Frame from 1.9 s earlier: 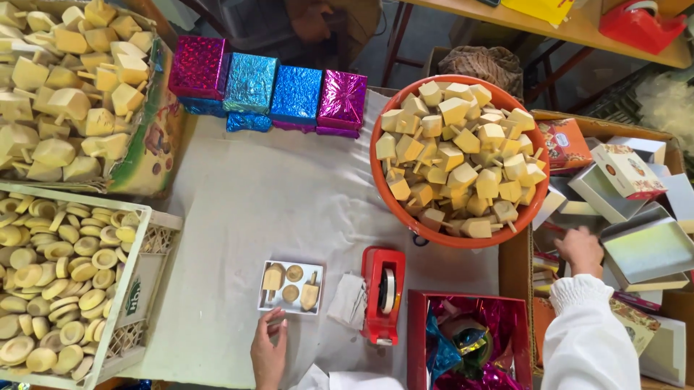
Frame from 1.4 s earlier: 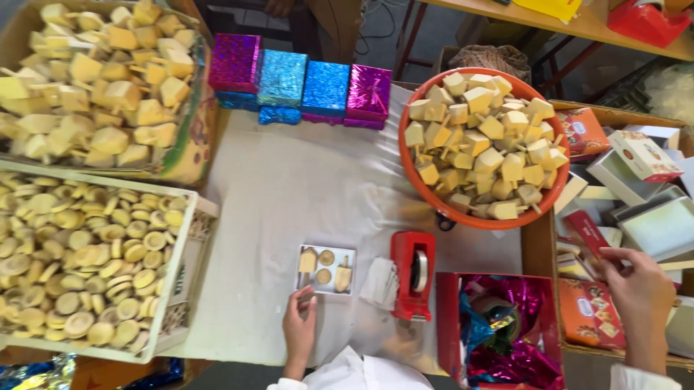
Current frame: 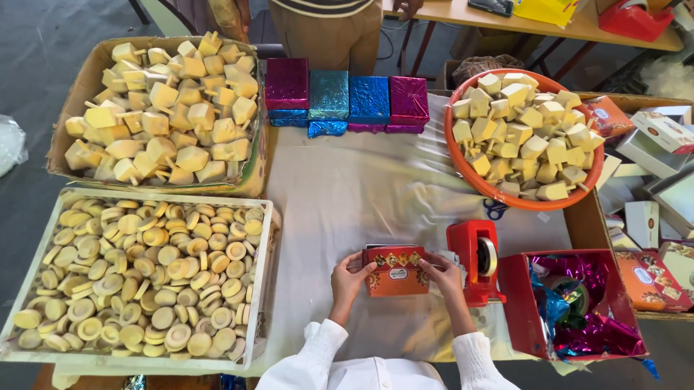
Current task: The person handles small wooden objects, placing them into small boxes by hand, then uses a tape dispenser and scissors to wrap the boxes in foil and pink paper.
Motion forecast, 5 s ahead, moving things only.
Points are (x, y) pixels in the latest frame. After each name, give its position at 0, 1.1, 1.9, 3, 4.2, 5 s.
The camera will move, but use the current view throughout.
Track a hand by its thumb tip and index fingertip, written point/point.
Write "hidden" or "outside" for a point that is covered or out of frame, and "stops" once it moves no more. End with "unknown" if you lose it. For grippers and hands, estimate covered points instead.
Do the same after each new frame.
orange patterned box lid: (396, 271) (394, 266) (388, 255) stops
white wiping cloth: (451, 263) (451, 263) (451, 263) (435, 265) (393, 239) (393, 237)
left hand: (375, 263)/(365, 253) (367, 251)/(360, 248) (365, 267)/(358, 256) (374, 275)/(366, 245) stops
right hand: (421, 260)/(424, 252) (417, 255)/(419, 250) (411, 259)/(416, 249) (434, 265)/(434, 250) (393, 252)/(395, 230) (389, 250)/(393, 230)

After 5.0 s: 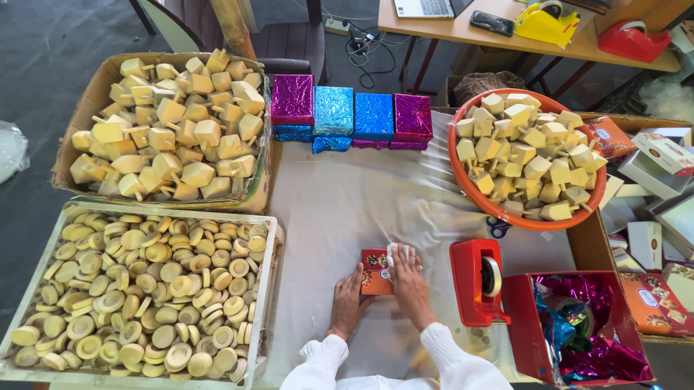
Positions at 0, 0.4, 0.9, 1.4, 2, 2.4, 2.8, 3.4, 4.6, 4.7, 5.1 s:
white wiping cloth: (395, 256) (377, 277) (384, 252) (399, 271) (376, 283) (387, 257) (381, 252) (376, 285) (366, 260) (362, 261) (407, 249)
left hand: (377, 297)/(357, 262) (374, 297)/(359, 262) (378, 298)/(358, 262) (377, 300)/(358, 264) (367, 295)/(359, 265) (377, 300)/(358, 265) (374, 301)/(357, 266) (373, 298)/(359, 263) (372, 298)/(357, 264) (366, 289)/(358, 268) (375, 295)/(356, 264)
right hand: (391, 268)/(395, 247) (375, 294)/(374, 273) (378, 266)/(383, 243) (401, 284)/(400, 264) (379, 303)/(375, 280) (382, 273)/(391, 249) (378, 265)/(382, 243) (376, 303)/(374, 281) (374, 278)/(372, 261) (362, 276)/(361, 255) (403, 263)/(407, 243)

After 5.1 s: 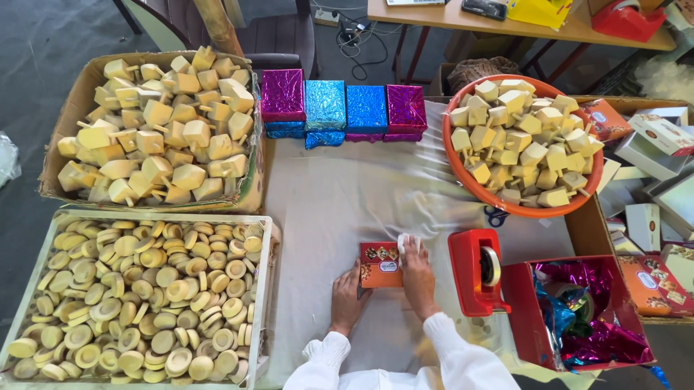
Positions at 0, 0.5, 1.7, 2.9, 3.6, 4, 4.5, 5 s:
white wiping cloth: (406, 243) (387, 249) (371, 244) (367, 261) (453, 245) (542, 185) (524, 200) (527, 203)
right hand: (402, 256)/(405, 236) (383, 265)/(385, 245) (373, 262)/(367, 241) (368, 275)/(364, 254) (454, 259)/(452, 240) (534, 192)/(539, 186) (511, 200)/(519, 193) (550, 314)/(549, 306)

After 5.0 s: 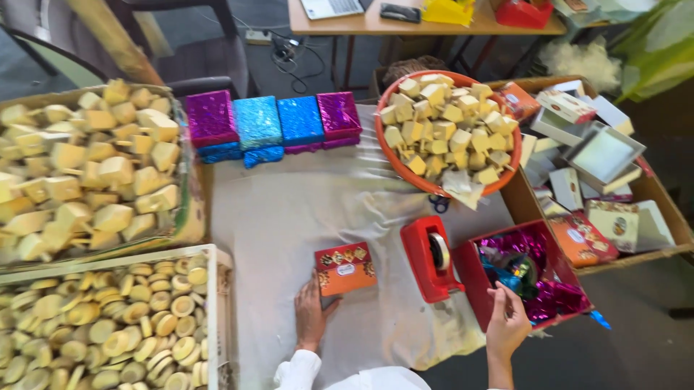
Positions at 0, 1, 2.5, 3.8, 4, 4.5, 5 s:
pink foil sheet with silver back: (553, 300) (553, 300) (553, 300) (540, 307) (548, 302) (545, 299) (564, 295)
small shiny silver foil scrap: (522, 271) (524, 269) (535, 253) (539, 238) stops
left hand: (343, 300)/(313, 270) (439, 294)/(439, 286) (495, 296)/(489, 294) (498, 281)/(487, 278) (511, 297)/(504, 289) (500, 299)/(506, 288) (538, 306)/(522, 300)
right hand: (498, 289)/(496, 282) (528, 285)/(527, 275) (518, 290)/(524, 273) (504, 315)/(506, 311) (505, 316)/(515, 314) (522, 303)/(528, 303) (533, 297)/(539, 293)

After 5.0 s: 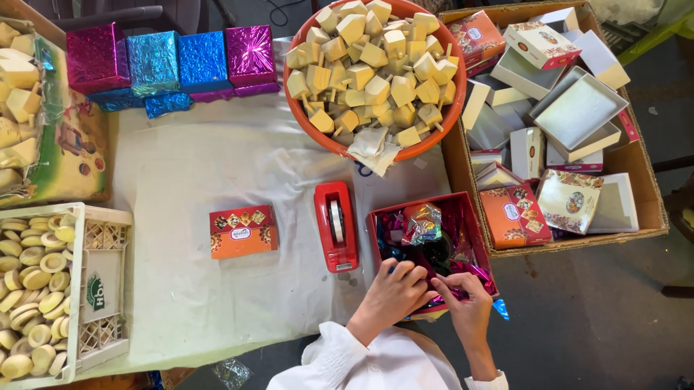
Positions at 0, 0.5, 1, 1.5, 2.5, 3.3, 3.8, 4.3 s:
pink foil sheet with silver back: (434, 290) (425, 274) (419, 284) (421, 284) (367, 281) (242, 291) (132, 316) (146, 335)
brown tape roll: (433, 249) (433, 249) (433, 249) (441, 248) (439, 246) (441, 261) (429, 263) (429, 263)
left hand: (434, 293)/(420, 284) (407, 274)/(391, 279) (411, 257)/(418, 254) (418, 251)/(421, 250) (320, 221)/(324, 213) (192, 248)/(189, 237) (173, 251)/(168, 237) (230, 276)/(228, 264)
right hand: (435, 282)/(443, 279) (457, 279)/(464, 281) (460, 262)/(457, 255) (441, 271)/(438, 255) (444, 273)/(446, 260) (441, 290)/(437, 262) (376, 266)/(377, 257) (239, 313)/(244, 283)

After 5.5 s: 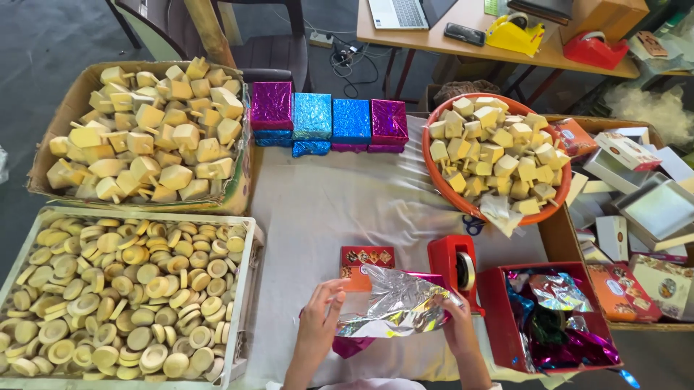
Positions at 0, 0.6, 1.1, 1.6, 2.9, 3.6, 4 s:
orange patterned box lid: (367, 264) (367, 264) (367, 264) (367, 264) (367, 264) (367, 264) (385, 265)
pink foil sheet with silver back: (390, 303) (378, 296) (372, 283) (383, 263) (363, 257) (333, 254) (332, 252)
left hand: (342, 292)/(344, 279) (353, 285)/(324, 241) (355, 273)/(352, 268) (367, 269)/(359, 263) (383, 300)/(377, 269) (350, 284)/(344, 260) (352, 286)/(344, 261)
right hand: (442, 299)/(436, 289) (418, 257)/(413, 253) (400, 252)/(396, 247) (385, 287)/(395, 276) (415, 281)/(410, 277) (389, 273)/(404, 255) (388, 269)/(393, 260)

